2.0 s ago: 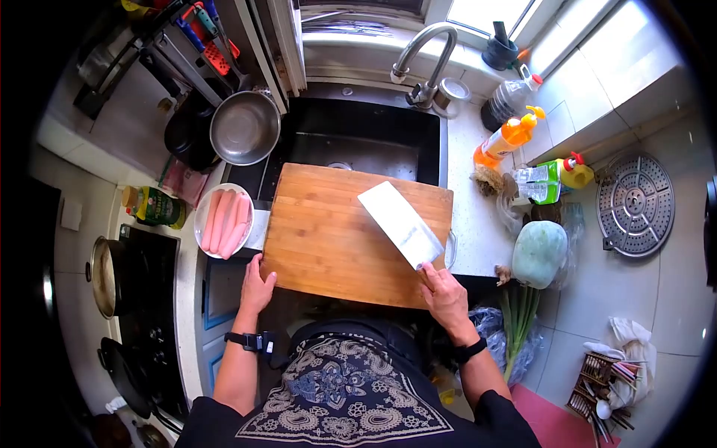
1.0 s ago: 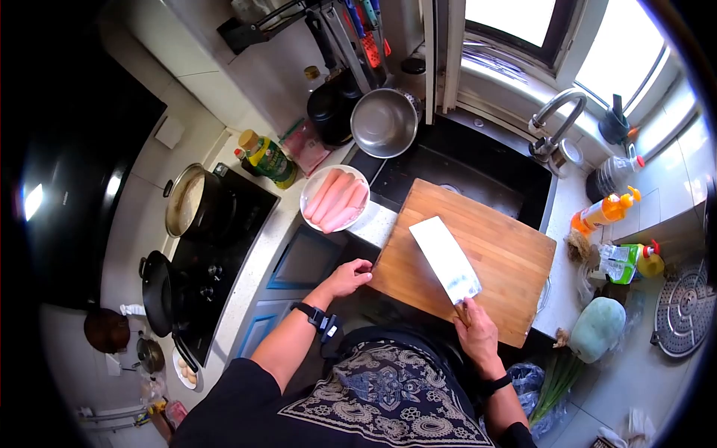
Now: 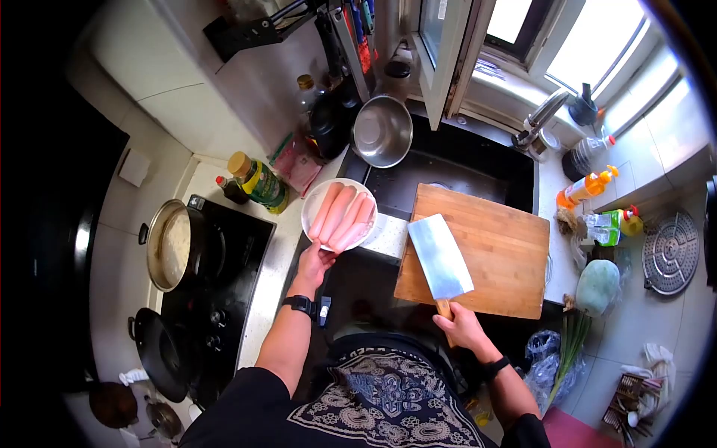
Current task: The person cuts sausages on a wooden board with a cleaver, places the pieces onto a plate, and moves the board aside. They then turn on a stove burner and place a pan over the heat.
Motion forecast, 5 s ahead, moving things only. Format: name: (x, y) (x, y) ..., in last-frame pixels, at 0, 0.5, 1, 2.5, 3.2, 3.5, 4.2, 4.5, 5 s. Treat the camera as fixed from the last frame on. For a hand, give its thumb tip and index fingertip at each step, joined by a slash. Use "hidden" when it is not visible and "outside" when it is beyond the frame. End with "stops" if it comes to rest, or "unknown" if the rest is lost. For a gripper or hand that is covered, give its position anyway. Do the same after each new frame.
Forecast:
wooden cutting board: (476, 252) (476, 252) (476, 252) (506, 261) (583, 286) (647, 320) hidden hidden hidden
cleaver with wooden handle: (441, 260) (390, 230) (370, 230) (370, 214) stops
white plate of sausages: (339, 215) (325, 211) stops
left hand: (316, 238)/(328, 242) (306, 236)/(318, 238) (325, 265)/(330, 270) (425, 239)/(405, 229) (481, 224)/(478, 219) (585, 213)/(580, 199) (678, 325)/(676, 292) (685, 307)/(680, 278) (676, 290)/(669, 261)
right hand: (435, 318)/(446, 314) (369, 276)/(382, 279) (342, 277)/(355, 273) (567, 264)/(558, 270) (620, 346)/(612, 363) (626, 398)/(625, 393) unknown

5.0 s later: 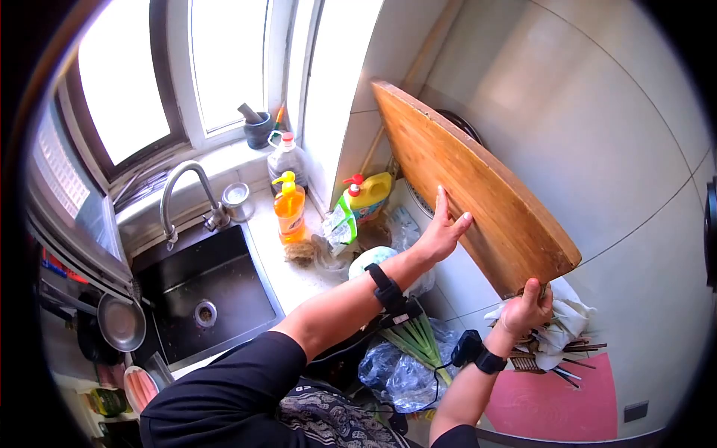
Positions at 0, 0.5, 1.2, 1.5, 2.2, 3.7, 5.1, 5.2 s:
wooden cutting board: (476, 190) (489, 190) (489, 202) (460, 215) (240, 436) hidden hidden hidden
left hand: (470, 213)/(438, 189) (469, 222)/(454, 191) (386, 297)/(395, 280) (322, 354)/(329, 341) outside unknown
right hand: (537, 279)/(536, 272) (538, 271)/(533, 269) (537, 241)/(545, 246) (520, 251)/(545, 254) (394, 350)/(398, 329) outside outside outside

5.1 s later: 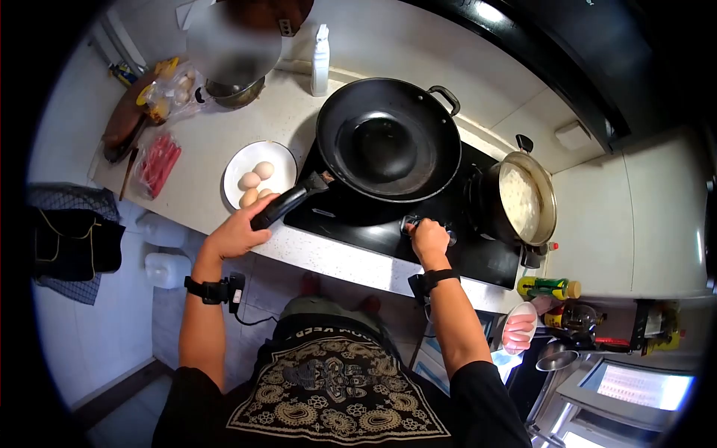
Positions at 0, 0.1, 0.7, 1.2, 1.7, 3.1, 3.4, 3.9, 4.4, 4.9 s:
left hand: (266, 235)/(276, 196) (264, 230)/(274, 190) (262, 223)/(262, 193) (262, 220)/(259, 195) (262, 221)/(259, 196) (265, 227)/(260, 204) (266, 228)/(259, 204) (268, 218)/(262, 197) stops

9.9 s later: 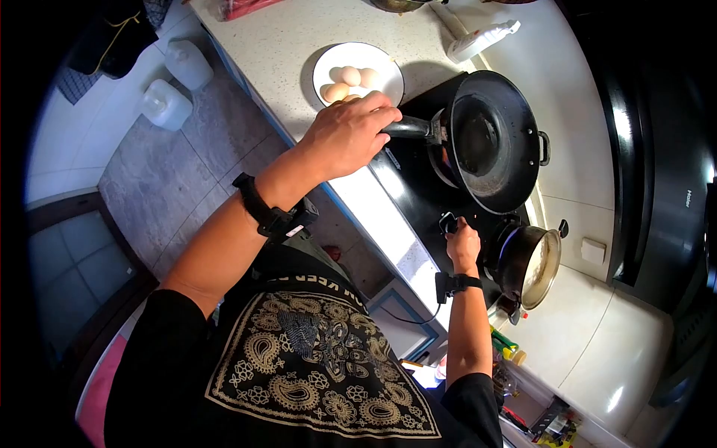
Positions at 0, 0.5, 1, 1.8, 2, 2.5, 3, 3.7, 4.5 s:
white bowl of eggs: (357, 78) (357, 78) (357, 78) (363, 80) (351, 73) (325, 33) stops
left hand: (385, 137)/(394, 117) (381, 139)/(390, 114) (378, 138)/(393, 115) (318, 76)/(315, 84) (304, 63)/(304, 72) (285, 24)/(280, 32) (279, 119)/(277, 117) (290, 217)/(290, 213) (281, 172)/(279, 169)
right hand: (448, 236)/(458, 221) (449, 237)/(459, 218) (451, 238)/(462, 219) (406, 301)/(423, 295) (374, 326)/(388, 322) (287, 341)/(289, 342) (182, 315)/(179, 312) (136, 278)/(133, 272) (143, 292)/(141, 286)

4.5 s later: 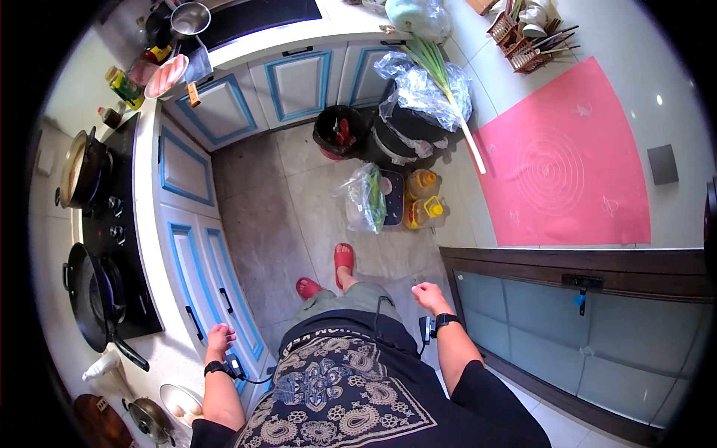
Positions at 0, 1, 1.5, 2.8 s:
left hand: (225, 323)/(228, 325) (231, 345)/(237, 348) (228, 404)/(228, 405) (204, 421)/(208, 420)
right hand: (412, 288)/(414, 292) (396, 246)/(401, 249) (353, 217)/(358, 220) (297, 255)/(304, 254)

